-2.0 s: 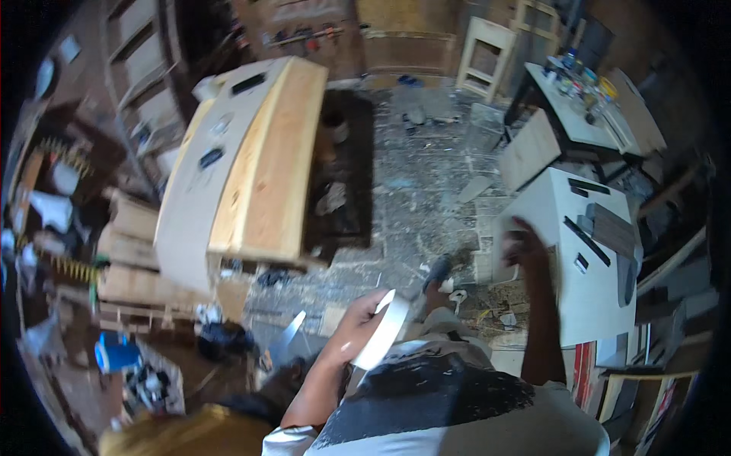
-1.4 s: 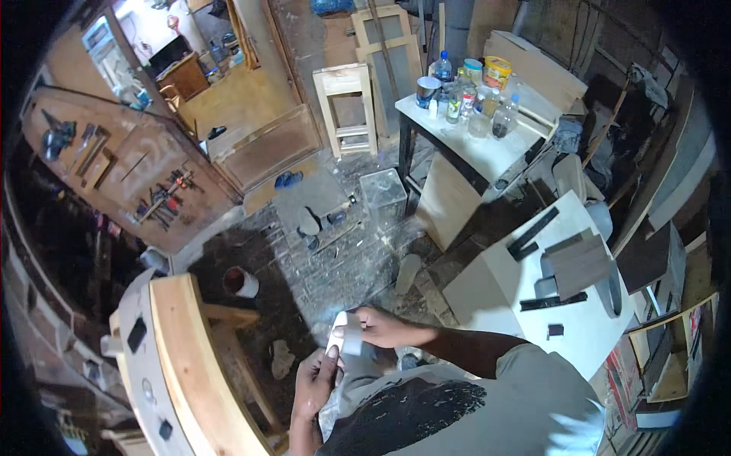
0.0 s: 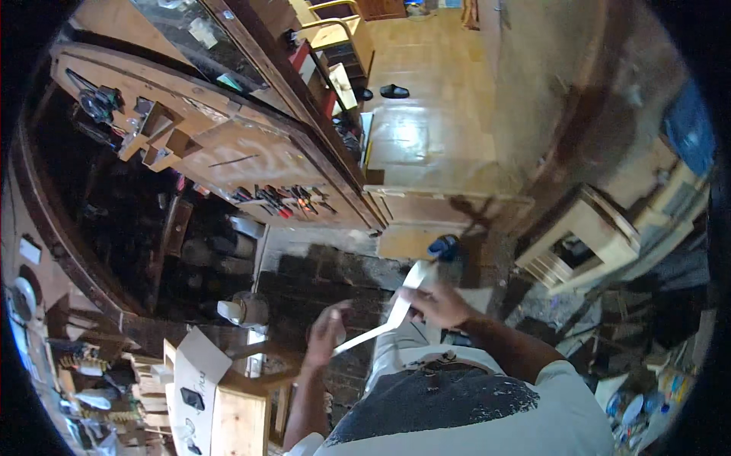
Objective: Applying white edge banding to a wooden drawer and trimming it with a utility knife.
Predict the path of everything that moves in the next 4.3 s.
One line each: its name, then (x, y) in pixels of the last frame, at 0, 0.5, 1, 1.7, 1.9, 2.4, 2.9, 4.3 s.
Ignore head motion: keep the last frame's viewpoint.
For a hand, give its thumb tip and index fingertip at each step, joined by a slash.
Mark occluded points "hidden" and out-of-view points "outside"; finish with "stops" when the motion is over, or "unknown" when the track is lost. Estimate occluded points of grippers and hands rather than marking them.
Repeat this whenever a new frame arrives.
white edge banding strip: (394, 319) (315, 194) (314, 171) (298, 191) (328, 184) (327, 184) (321, 189) (313, 188)
left hand: (339, 313)/(349, 309) (304, 220)/(309, 232) (322, 179)/(321, 198) (310, 195)/(317, 216) (312, 188)/(314, 204) (299, 193)/(303, 199) (293, 180)/(298, 198) (297, 200)/(296, 211)
right hand: (404, 296)/(400, 305) (407, 111)/(400, 124) (404, 183)/(396, 180) (330, 200)/(323, 204) (330, 197)/(323, 200) (343, 178)/(337, 180) (331, 172)/(327, 174) (326, 192)/(326, 193)

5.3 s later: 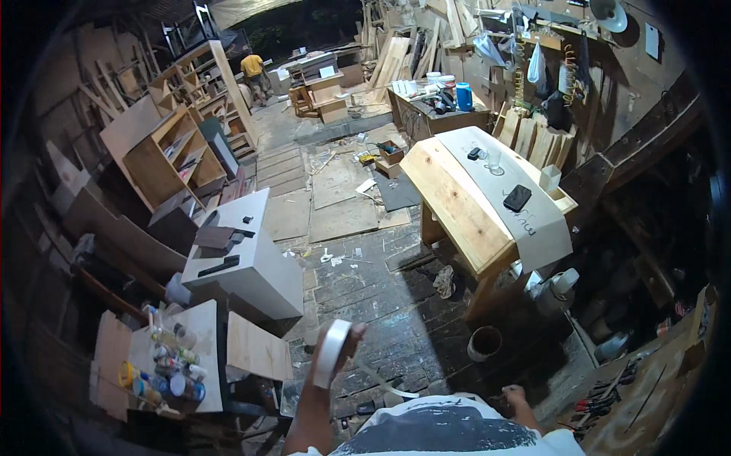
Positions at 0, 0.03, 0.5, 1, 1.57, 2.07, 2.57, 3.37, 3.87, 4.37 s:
white edge banding strip: (331, 351) (323, 345) (300, 259) (286, 194) (276, 147) (266, 131) (261, 118) (263, 91) (266, 80) (259, 79)
left hand: (357, 326)/(359, 335) (353, 321)/(353, 331) (316, 236)/(317, 249) (301, 178)/(297, 185) (285, 139)/(282, 141) (264, 129)/(266, 129) (258, 120)/(260, 123) (257, 94)/(257, 97) (258, 86)/(258, 88) (256, 79)/(256, 81)
right hand: (502, 390)/(501, 392) (500, 383)/(500, 386) (453, 322)/(454, 325) (384, 215)/(386, 219) (393, 218)/(398, 221) (308, 147)/(309, 149) (262, 117)/(262, 119) (268, 86)/(268, 88) (274, 74)/(274, 75) (276, 69)/(276, 71)

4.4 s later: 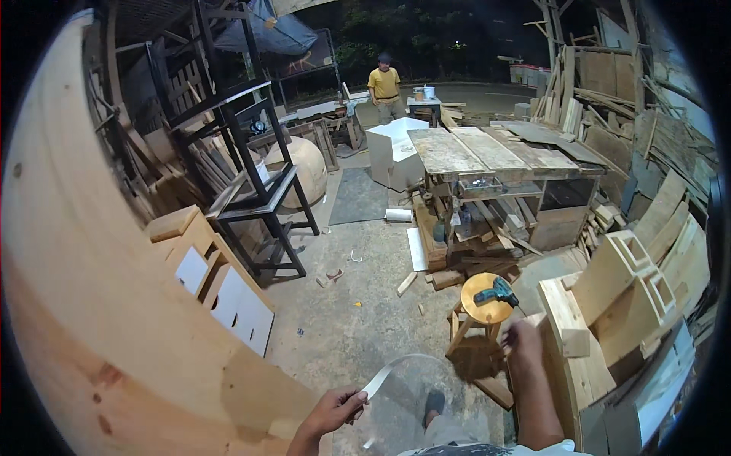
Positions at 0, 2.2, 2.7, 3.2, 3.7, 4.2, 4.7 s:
white edge banding strip: (383, 374) (343, 148) (315, 143) (307, 139) (313, 119) (325, 116) (344, 107)
left hand: (365, 394)/(365, 407) (312, 193)/(311, 195) (313, 144)/(313, 148) (302, 158)/(303, 161) (299, 153)/(299, 155) (323, 118)/(324, 116) (339, 113)/(343, 113)
right hand: (514, 321)/(506, 329) (379, 100)/(379, 102) (316, 141)/(316, 142) (308, 128)/(309, 128) (314, 117)/(316, 117) (323, 113)/(325, 115) (342, 102)/(345, 102)

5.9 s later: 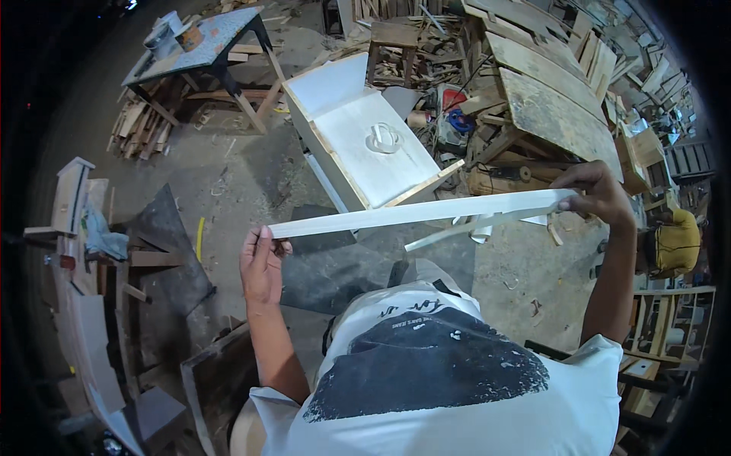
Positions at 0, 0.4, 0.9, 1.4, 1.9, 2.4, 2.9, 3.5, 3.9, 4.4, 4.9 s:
white edge banding strip: (417, 212) (435, 199) (424, 185) (388, 121) (471, 21) (468, 47) (427, 187) (421, 198) stops
left hand: (263, 231)/(269, 231) (343, 236)/(346, 238) (336, 220)/(341, 221) (249, 121)/(259, 114) (489, 23)/outside (464, 66)/(439, 66) (382, 222)/(378, 234) (367, 230)/(363, 239) stops
right hand: (562, 209)/(556, 190) (510, 172)/(505, 166) (494, 160)/(492, 161) (458, 166)/(452, 166) (484, 32)/(468, 22) (487, 27)/(477, 24) (470, 155)/(469, 157) (468, 172)/(466, 173) stops

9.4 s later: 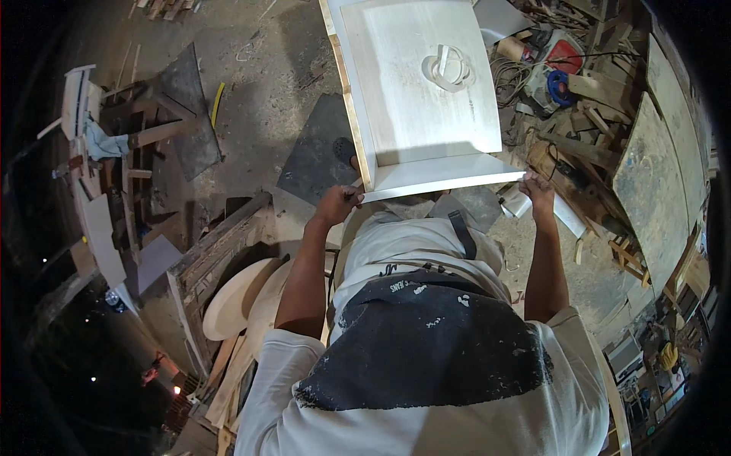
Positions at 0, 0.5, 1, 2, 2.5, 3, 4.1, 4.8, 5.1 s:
right hand: (527, 175)/(523, 174) (526, 175)/(524, 174) (527, 175)/(525, 174) (525, 175)/(522, 177) (526, 175)/(522, 176) (523, 176)/(523, 171) (477, 188)/(475, 176) (404, 197)/(400, 187) (391, 198)/(386, 190)

